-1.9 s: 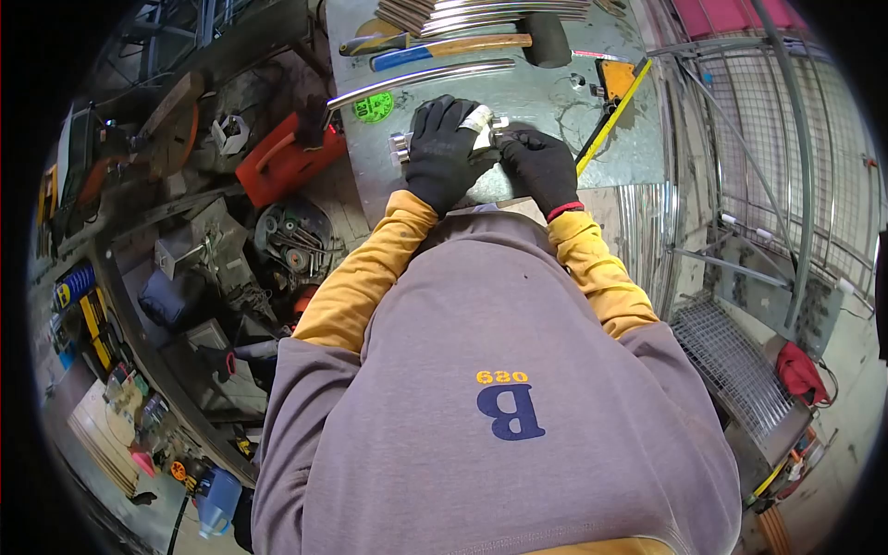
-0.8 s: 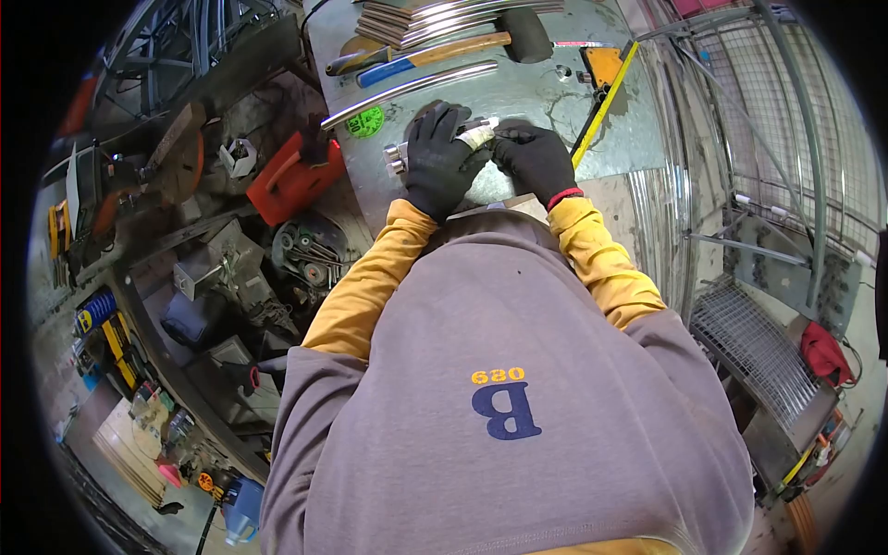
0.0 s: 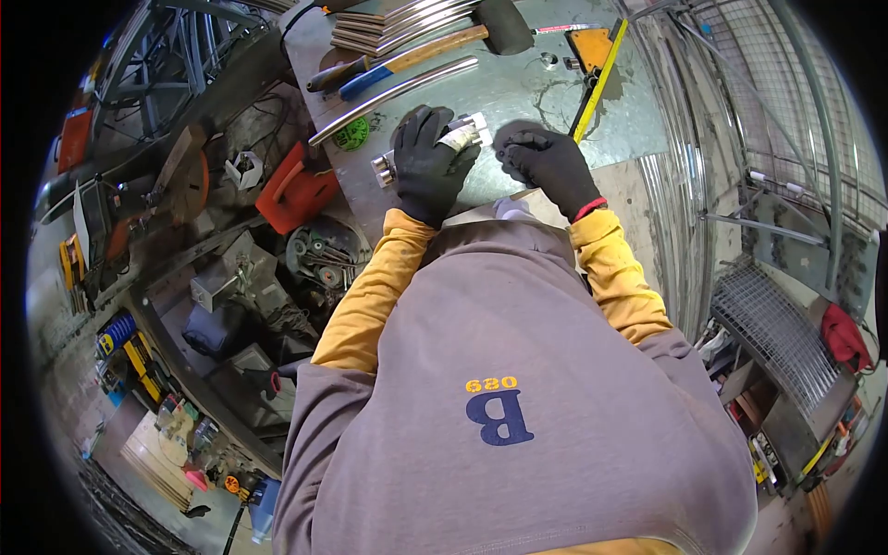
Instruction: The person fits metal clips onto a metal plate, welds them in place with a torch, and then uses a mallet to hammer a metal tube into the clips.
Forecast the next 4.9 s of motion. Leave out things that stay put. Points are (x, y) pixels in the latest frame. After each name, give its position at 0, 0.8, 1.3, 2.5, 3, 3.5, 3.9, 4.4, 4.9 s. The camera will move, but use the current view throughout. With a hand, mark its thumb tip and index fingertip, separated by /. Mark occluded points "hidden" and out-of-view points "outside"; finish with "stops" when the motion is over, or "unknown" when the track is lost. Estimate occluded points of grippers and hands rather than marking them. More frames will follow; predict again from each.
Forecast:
small metal clip: (499, 154) (476, 137) stops
left hand: (476, 150)/(469, 130) (470, 155)/(468, 129) (467, 154)/(447, 111) (460, 152)/(441, 119) (463, 151)/(441, 117) (469, 155)/(444, 119) (468, 154)/(448, 119) stops
right hand: (510, 149)/(506, 142) (485, 140)/(483, 144) (482, 141)/(484, 146) (481, 140)/(482, 148) (474, 134)/(483, 139) (479, 135)/(485, 135) (479, 135)/(486, 134) (487, 129)/(488, 132) (483, 135)/(486, 138)

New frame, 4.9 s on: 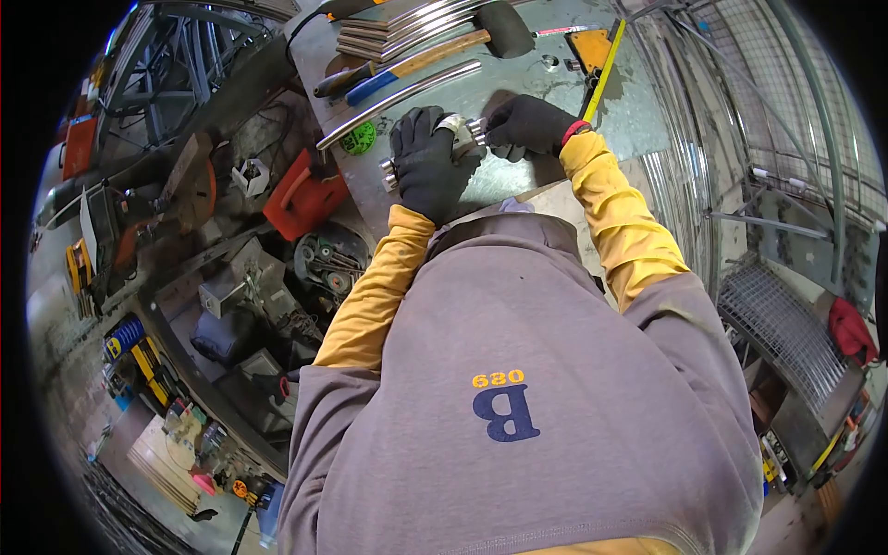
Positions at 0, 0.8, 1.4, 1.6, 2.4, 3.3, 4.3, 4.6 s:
left hand: (475, 154)/(460, 122) (475, 153)/(454, 122) (476, 151)/(451, 118) (463, 163)/(442, 128) (378, 187)/(340, 181) (386, 189)/(340, 179) (455, 183)/(457, 188) (464, 161)/(471, 169)

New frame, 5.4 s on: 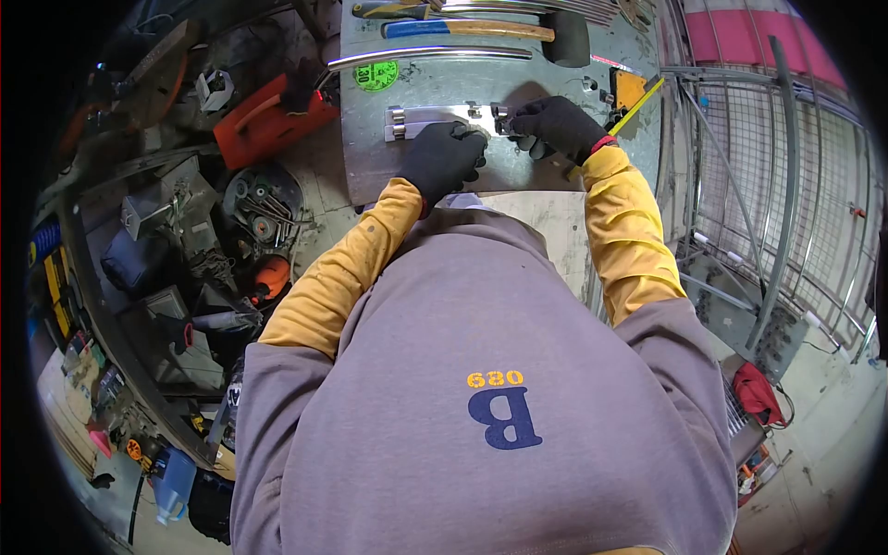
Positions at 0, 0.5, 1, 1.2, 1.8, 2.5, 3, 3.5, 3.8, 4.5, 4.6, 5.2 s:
left hand: (485, 138)/(481, 148) (490, 141)/(482, 157) (491, 141)/(487, 156) (495, 141)/(492, 156) (494, 142)/(492, 156) (492, 139)/(491, 157) (387, 157)/(398, 159) (305, 174)/(321, 164) (312, 174)/(328, 170) (308, 179)/(323, 172) (310, 179)/(324, 172) (313, 174)/(329, 171)

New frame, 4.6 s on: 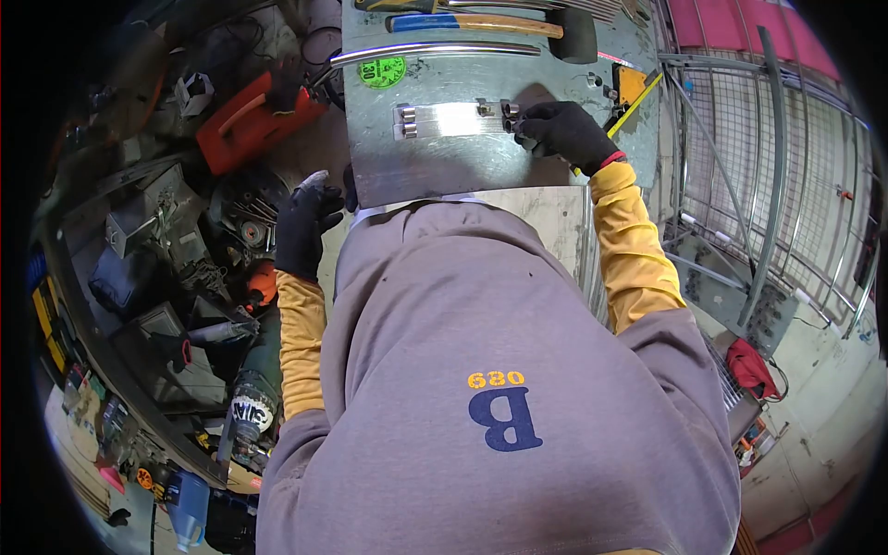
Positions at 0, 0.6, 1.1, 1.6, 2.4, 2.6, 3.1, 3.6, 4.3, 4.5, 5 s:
small metal clip: (511, 125) (512, 126) (511, 126) (555, 155) (526, 142) (517, 158) (520, 131) (513, 149) (515, 128) stops
left hand: (312, 183)/(325, 174) (316, 177)/(330, 173) (315, 182)/(327, 177) (312, 193)/(325, 189) (481, 158)/(479, 152) (482, 142)/(481, 150) (493, 158)/(485, 158) (491, 157)/(480, 150) (496, 159)/(485, 152) (497, 160)/(490, 149) (499, 157)/(492, 156)
right hand: (521, 125)/(517, 126) (516, 135)/(519, 129) (525, 134)/(524, 127) (562, 155)/(554, 152) (528, 146)/(535, 164) (523, 162)/(528, 167) (525, 136)/(527, 156) (519, 154)/(519, 157) (520, 132)/(525, 157) stops

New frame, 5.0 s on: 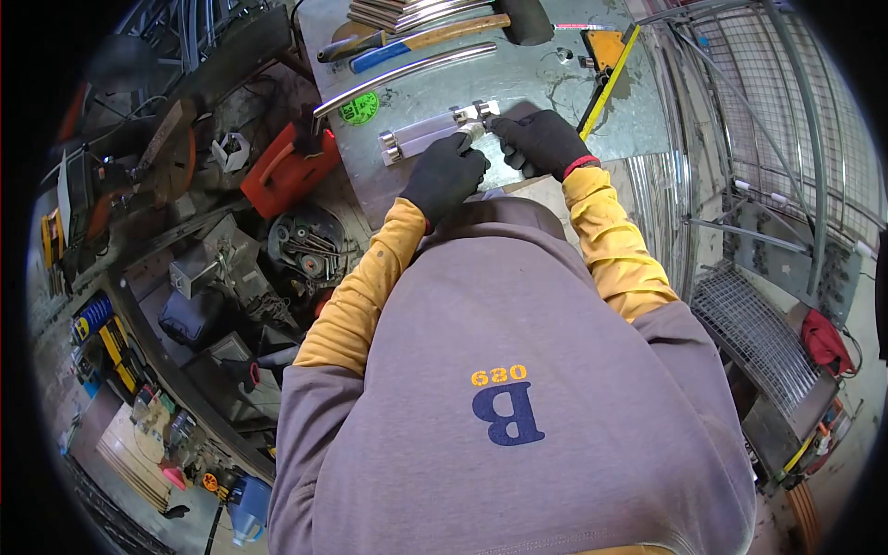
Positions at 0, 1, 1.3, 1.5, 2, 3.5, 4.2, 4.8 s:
left hand: (480, 157)/(479, 157) (481, 156)/(481, 161) (425, 187)/(436, 186) (358, 210)/(368, 193) (345, 220)/(355, 201) (296, 244)/(305, 231) (290, 234)/(297, 218) (466, 176)/(470, 176)
right hand: (493, 124)/(507, 145) (492, 121)/(508, 147) (491, 122)/(510, 152) (493, 123)/(507, 149) (486, 122)/(505, 146) (511, 118)/(512, 139) (500, 123)/(510, 134) (496, 123)/(499, 136)

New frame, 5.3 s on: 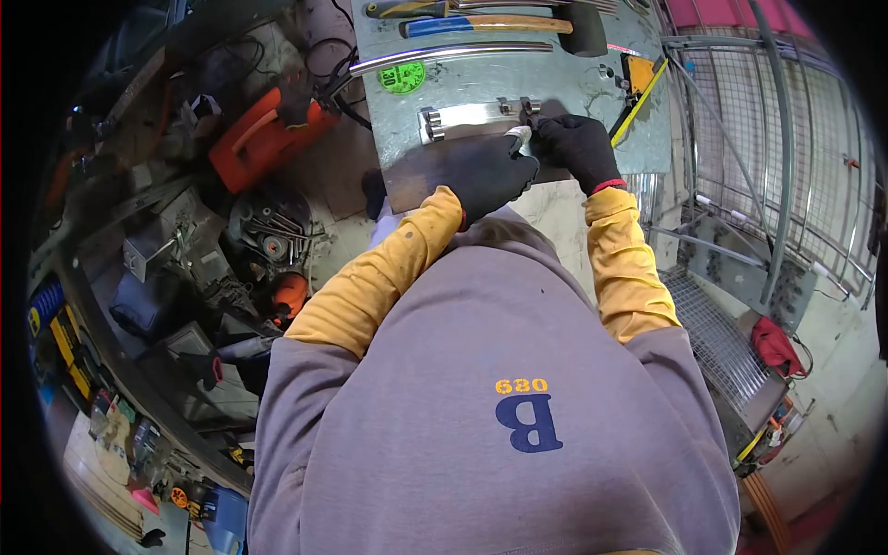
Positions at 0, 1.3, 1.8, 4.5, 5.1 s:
left hand: (530, 166)/(523, 171) (502, 178)/(507, 163) (476, 167)/(484, 172) (379, 153)/(389, 152) (390, 156)/(399, 154)

